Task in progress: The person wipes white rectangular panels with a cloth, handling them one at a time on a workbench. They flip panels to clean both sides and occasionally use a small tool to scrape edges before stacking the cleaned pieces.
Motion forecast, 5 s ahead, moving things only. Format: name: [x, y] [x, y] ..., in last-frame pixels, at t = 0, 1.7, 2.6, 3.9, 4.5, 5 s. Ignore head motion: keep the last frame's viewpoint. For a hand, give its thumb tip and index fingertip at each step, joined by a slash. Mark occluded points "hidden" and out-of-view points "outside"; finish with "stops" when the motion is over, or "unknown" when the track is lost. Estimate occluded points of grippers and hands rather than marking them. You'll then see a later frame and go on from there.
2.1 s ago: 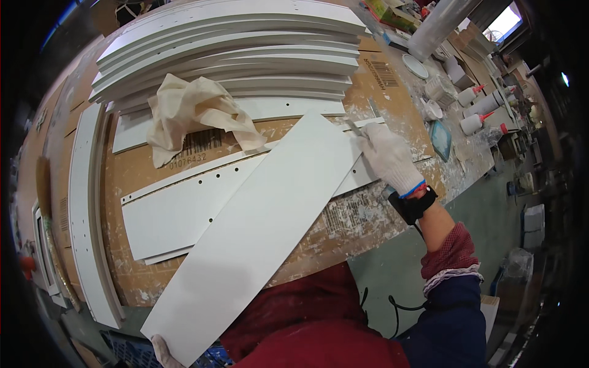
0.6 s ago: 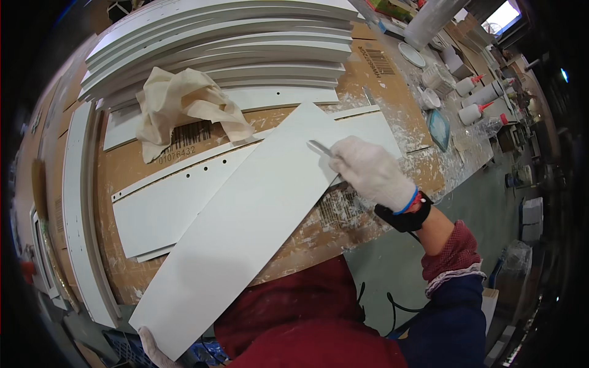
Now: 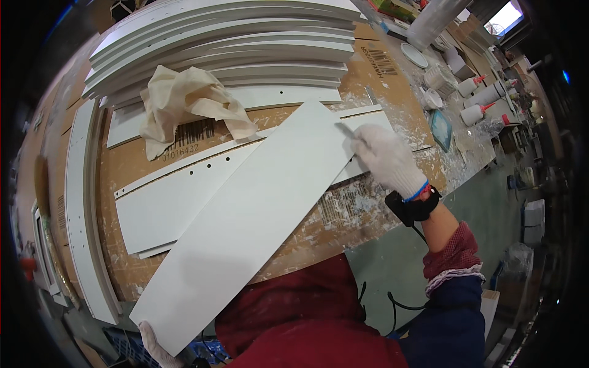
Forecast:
white drilled panel: [250, 216] [264, 215] [261, 218] [271, 210] stops
small metal scraper blade: [346, 132] [238, 245] [373, 155] [377, 141] stops
left hand: [139, 323]/[146, 309] [185, 312]/[181, 290] [129, 313]/[137, 304] [126, 306]/[134, 299] stops
right hand: [361, 141]/[367, 137] [252, 268]/[253, 257] [388, 153]/[381, 148] [394, 144]/[380, 133] [390, 145]/[382, 136] [386, 144]/[379, 136]

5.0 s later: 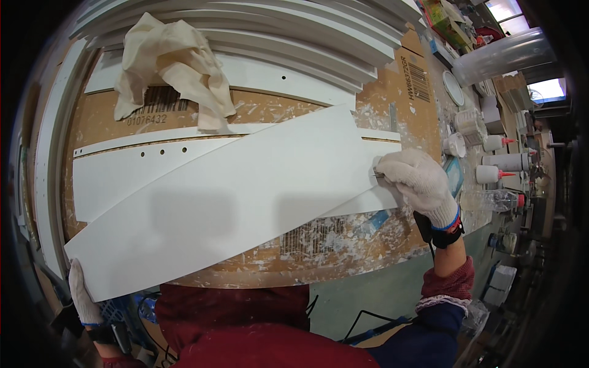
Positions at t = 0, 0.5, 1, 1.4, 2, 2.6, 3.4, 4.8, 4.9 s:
white drilled panel: [243, 195] [242, 197] [244, 198] [244, 195] [241, 195] [240, 197] [243, 196] [234, 192] [231, 192]
small metal scraper blade: [379, 173] [379, 173] [383, 175] [381, 173] [379, 180] [377, 182] [374, 199] [379, 182] [382, 177]
right hand: [388, 182]/[384, 172] [391, 188]/[385, 177] [392, 189]/[387, 174] [396, 190]/[385, 176] [397, 192]/[383, 176] [392, 195]/[382, 183] [388, 213]/[379, 200] [379, 189]/[383, 185] [386, 185]/[391, 183]

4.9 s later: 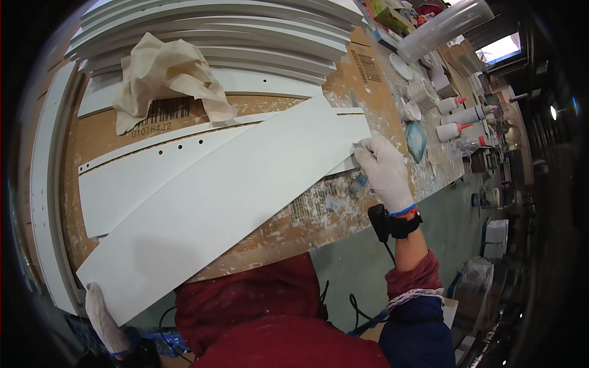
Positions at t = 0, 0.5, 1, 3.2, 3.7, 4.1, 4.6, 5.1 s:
white drilled panel: [228, 193] [227, 195] [230, 194] [244, 186] [232, 189] [222, 204] [224, 222] [225, 222]
small metal scraper blade: [357, 145] [357, 146] [361, 144] [373, 125] [398, 139] [218, 160] hidden hidden
left hand: [90, 283]/[99, 279] [91, 287]/[99, 281] [91, 287]/[95, 279] [73, 278]/[84, 274] [88, 283]/[97, 278] [106, 289]/[112, 278] [124, 299]/[128, 287] [127, 299]/[130, 290]
right hand: [362, 150]/[365, 149] [359, 152]/[361, 151] [360, 152]/[365, 152] [373, 134]/[375, 127] [393, 146]/[391, 143] [233, 170]/[233, 156] [264, 127]/[270, 125] [383, 112]/[384, 117]

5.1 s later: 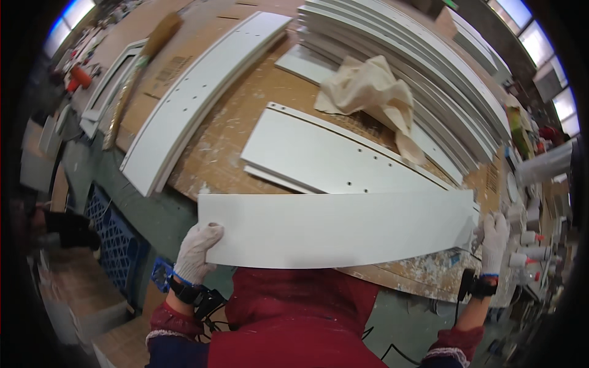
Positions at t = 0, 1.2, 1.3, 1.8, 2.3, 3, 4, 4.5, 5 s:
white drilled panel: [354, 230] [377, 240] [378, 238] [333, 173] [191, 103] [190, 96] [192, 78] stops
white drilled panel: [354, 164] [354, 164] [354, 164] [354, 164] [354, 164] [354, 164] [377, 184] [373, 194] [365, 217]
left hand: [216, 227]/[220, 223] [184, 230]/[187, 192] [181, 217]/[198, 191] [194, 257]/[209, 233] [130, 200]/[137, 182] [128, 161]/[139, 152] [273, 150]/[259, 134] [250, 172]/[243, 153] [244, 217]/[245, 212]
right hand: [491, 217]/[490, 221] [502, 302]/[507, 282] [503, 313]/[506, 291] [475, 185]/[483, 154] [436, 202]/[421, 186] [422, 228]/[416, 215] [453, 221]/[460, 214] [443, 220]/[448, 216] [338, 237]/[343, 234]

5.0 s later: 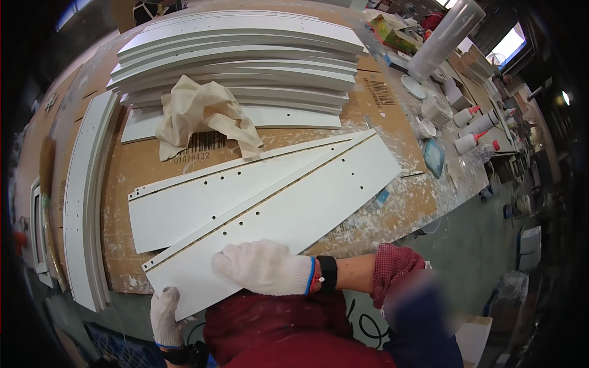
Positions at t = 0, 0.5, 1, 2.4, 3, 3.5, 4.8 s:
white drilled panel: [271, 216] [278, 224] [278, 232] [263, 219] [220, 257] [207, 271] [222, 260]
left hand: [168, 286]/[170, 280] [172, 295]/[173, 287] [165, 297]/[172, 298] [160, 279]/[181, 256] [218, 280]/[192, 258] [221, 279]/[192, 261] [185, 275]/[191, 255]
right hand: [235, 259]/[237, 255] [393, 137]/[397, 135] [382, 133]/[386, 130] [202, 267]/[200, 262] [259, 195]/[261, 189] [213, 216]/[221, 206] [218, 306]/[214, 298]

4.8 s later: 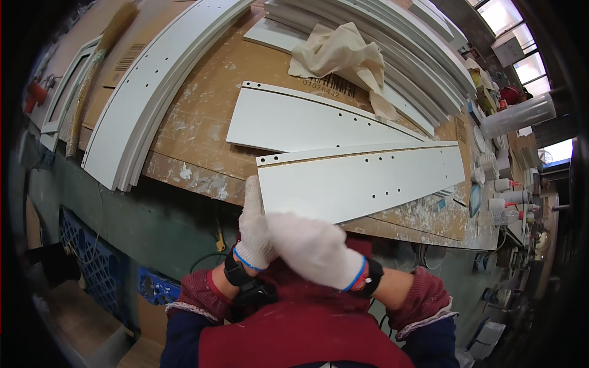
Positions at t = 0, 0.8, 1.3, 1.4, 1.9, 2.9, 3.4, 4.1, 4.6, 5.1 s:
white drilled panel: [373, 179] [367, 179] [356, 184] [354, 185] [349, 190] [349, 192] [373, 176] [342, 185] [340, 193] [345, 195]
small metal scraper blade: hidden [410, 167] [454, 166] [426, 178] hidden hidden hidden [397, 173] [418, 145] [428, 153]
left hand: [272, 188]/[281, 172] [260, 212]/[264, 200] [245, 200]/[254, 196] [241, 201]/[249, 196] [227, 197]/[235, 193] [217, 194]/[226, 188] [255, 197]/[266, 178] [221, 238]/[220, 222] [208, 234]/[216, 227] [209, 246]/[216, 238]
right hand: [282, 237]/[281, 227] [412, 177]/[412, 166] [455, 175]/[454, 171] [434, 185]/[434, 177] [459, 180]/[461, 177] [467, 164]/[469, 165] [464, 169]/[462, 168] [404, 192]/[405, 176] [422, 155]/[422, 148] [437, 162]/[436, 155]

